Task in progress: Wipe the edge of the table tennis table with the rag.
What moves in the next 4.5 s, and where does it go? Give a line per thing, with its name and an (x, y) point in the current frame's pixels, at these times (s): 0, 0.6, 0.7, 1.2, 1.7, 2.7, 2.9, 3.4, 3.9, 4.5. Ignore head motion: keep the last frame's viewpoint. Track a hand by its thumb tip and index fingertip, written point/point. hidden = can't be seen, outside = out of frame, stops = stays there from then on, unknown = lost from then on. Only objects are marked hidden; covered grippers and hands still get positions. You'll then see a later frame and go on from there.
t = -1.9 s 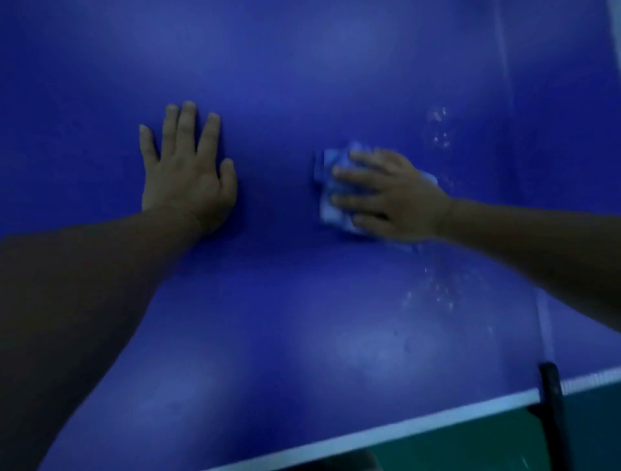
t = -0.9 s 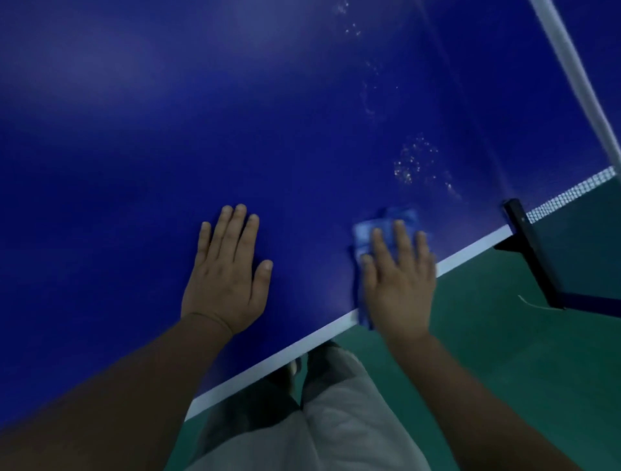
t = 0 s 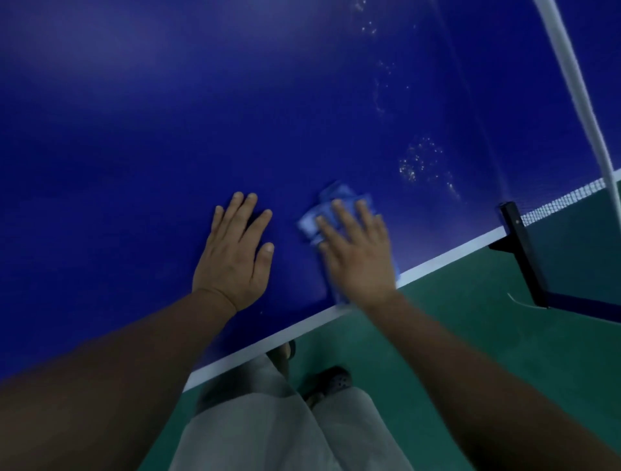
blue rag: (345, 238) (297, 214) (286, 209) (313, 231) (394, 248) (471, 184) (453, 114) (432, 54) outside outside
left hand: (268, 238)/(263, 209) (201, 329)/(177, 306) (198, 321)/(173, 302) (202, 313)/(172, 299) (229, 309)/(196, 288) (322, 151)/(301, 131) (303, 78)/(283, 53) (281, 4)/outside (286, 3)/outside (285, 7)/outside
right hand: (321, 241)/(321, 216) (276, 217)/(258, 201) (253, 224)/(241, 199) (280, 240)/(275, 211) (367, 246)/(366, 220) (459, 180)/(458, 162) (445, 99)/(445, 84) (426, 45)/(426, 22) outside outside

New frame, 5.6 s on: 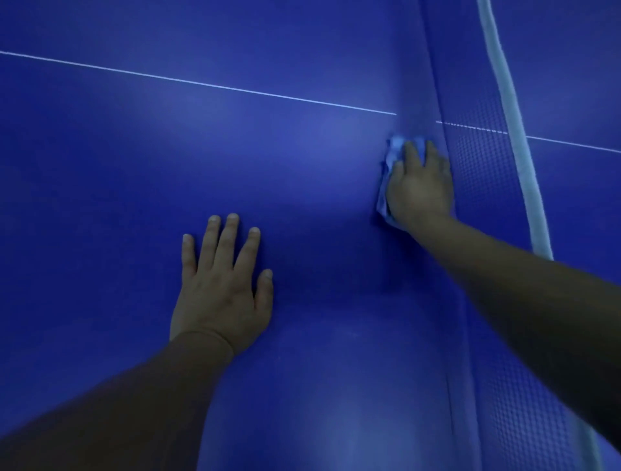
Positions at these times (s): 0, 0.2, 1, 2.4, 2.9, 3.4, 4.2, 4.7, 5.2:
blue rag: (408, 181) (384, 289) (342, 245) (300, 144) (326, 330) (249, 464) outside outside (376, 451)
left hand: (266, 270)/(249, 232) (265, 271)/(249, 231) (267, 270)/(250, 229) (188, 386)/(171, 330) (192, 388)/(178, 331) outside/(175, 421) outside outside outside/(219, 448)
right hand: (400, 162)/(412, 148) (371, 278)/(374, 251) (318, 248)/(314, 217) (267, 126)/(274, 107) (318, 343)/(308, 313) (216, 455)/(247, 406) outside outside (364, 441)/(372, 401)

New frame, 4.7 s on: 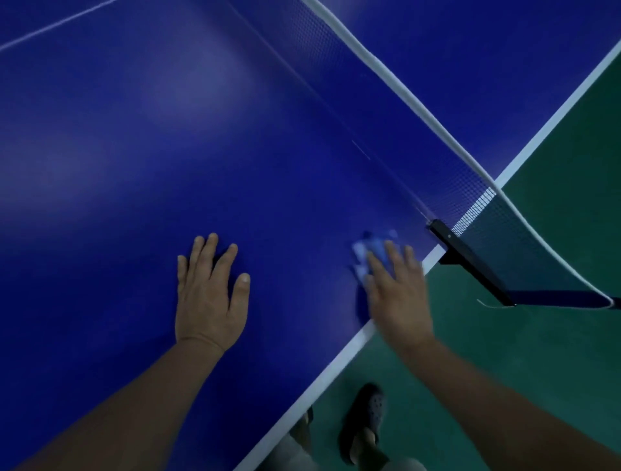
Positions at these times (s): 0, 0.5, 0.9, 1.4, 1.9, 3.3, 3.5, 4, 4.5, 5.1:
blue rag: (380, 270) (311, 172) (304, 203) (378, 199) (434, 259) (368, 283) (385, 233) (248, 151) (207, 248) (171, 321)
left hand: (240, 271)/(229, 247) (240, 256)/(219, 226) (267, 197)/(247, 169) (280, 202)/(267, 180) (286, 205)/(268, 178) (322, 279)/(309, 249) (301, 307)/(283, 278) (170, 347)/(123, 350) (171, 348)/(137, 349) (147, 461)/outside
right hand: (369, 272)/(370, 251) (297, 169)/(290, 152) (292, 215)/(282, 194) (365, 195)/(363, 186) (436, 277)/(425, 259) (361, 283)/(350, 260) (371, 224)/(373, 207) (222, 147)/(214, 123) (203, 270)/(176, 268) (173, 342)/(153, 354)

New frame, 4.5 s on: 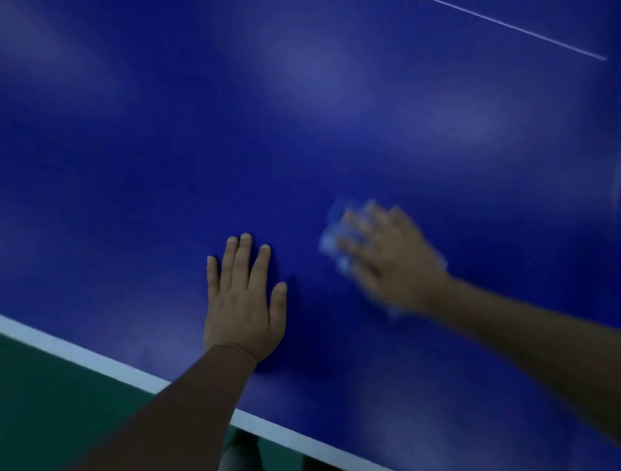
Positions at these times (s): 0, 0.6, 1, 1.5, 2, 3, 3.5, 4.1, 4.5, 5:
blue rag: (374, 253) (298, 261) (200, 310) (109, 170) (79, 281) (393, 414) outside outside outside outside
left hand: (279, 279)/(262, 247) (191, 320)/(168, 290) (143, 327)/(114, 307) (146, 321)/(110, 305) (107, 346)/(69, 329) (226, 386)/(223, 336) (345, 432)/(353, 370) (343, 444)/(344, 383) outside outside
right hand: (352, 261)/(340, 236) (282, 274)/(264, 262) (176, 335)/(156, 323) (75, 184)/(64, 170) (56, 314)/(41, 295) (371, 396)/(400, 369) outside/(530, 448) outside outside outside

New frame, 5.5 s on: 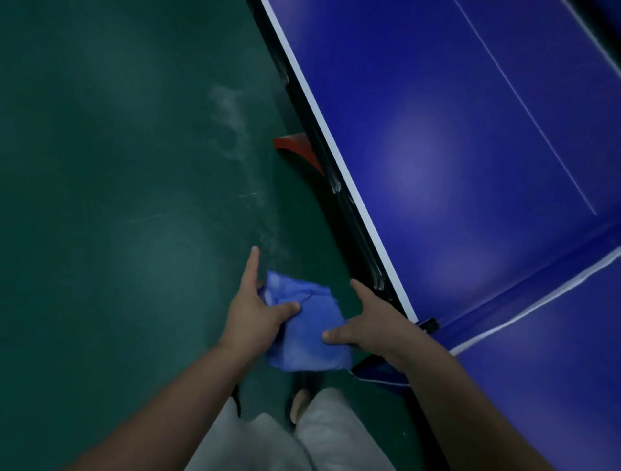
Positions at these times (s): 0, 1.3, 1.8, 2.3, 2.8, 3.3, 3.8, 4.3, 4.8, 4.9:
blue rag: (307, 324) (349, 291) (370, 274) (353, 228) (365, 253) (357, 226) (351, 205) (348, 211) (354, 226) (345, 198)
left hand: (301, 305)/(258, 247) (338, 275)/(340, 274) (361, 266)/(354, 256) (353, 229)/(338, 219) (372, 256)/(350, 242) (361, 220)/(340, 210) (355, 194)/(332, 185) (359, 197)/(329, 189) (368, 216)/(343, 205) (353, 185)/(330, 177)
right hand: (318, 338)/(351, 280) (387, 208)/(381, 207) (377, 197)/(377, 179) (378, 199)/(379, 180) (379, 200)/(378, 181) (378, 201)/(377, 182) (367, 178)/(365, 158) stops

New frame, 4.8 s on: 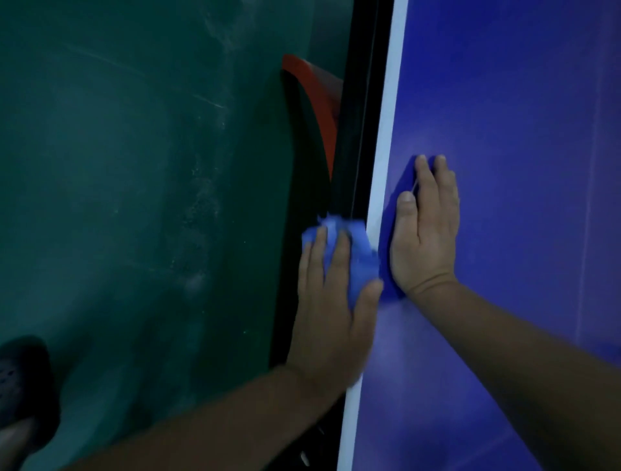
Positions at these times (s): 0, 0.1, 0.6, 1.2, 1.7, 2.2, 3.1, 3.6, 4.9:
blue rag: (342, 277) (352, 207) (355, 186) (351, 206) (347, 213) (334, 236) (364, 64) (371, 34) outside
left hand: (380, 278)/(345, 223) (384, 196)/(349, 152) (396, 178)/(354, 125) (384, 187)/(342, 148) (360, 198)/(352, 149) (342, 232)/(339, 186) (365, 42)/(364, 16) (370, 4)/outside outside
right hand: (411, 195)/(424, 158) (415, 194)/(425, 159) (416, 195)/(425, 160) (415, 196)/(425, 160) (423, 77)/(426, 57) (425, 60)/(438, 31) (422, 61)/(437, 32) outside outside

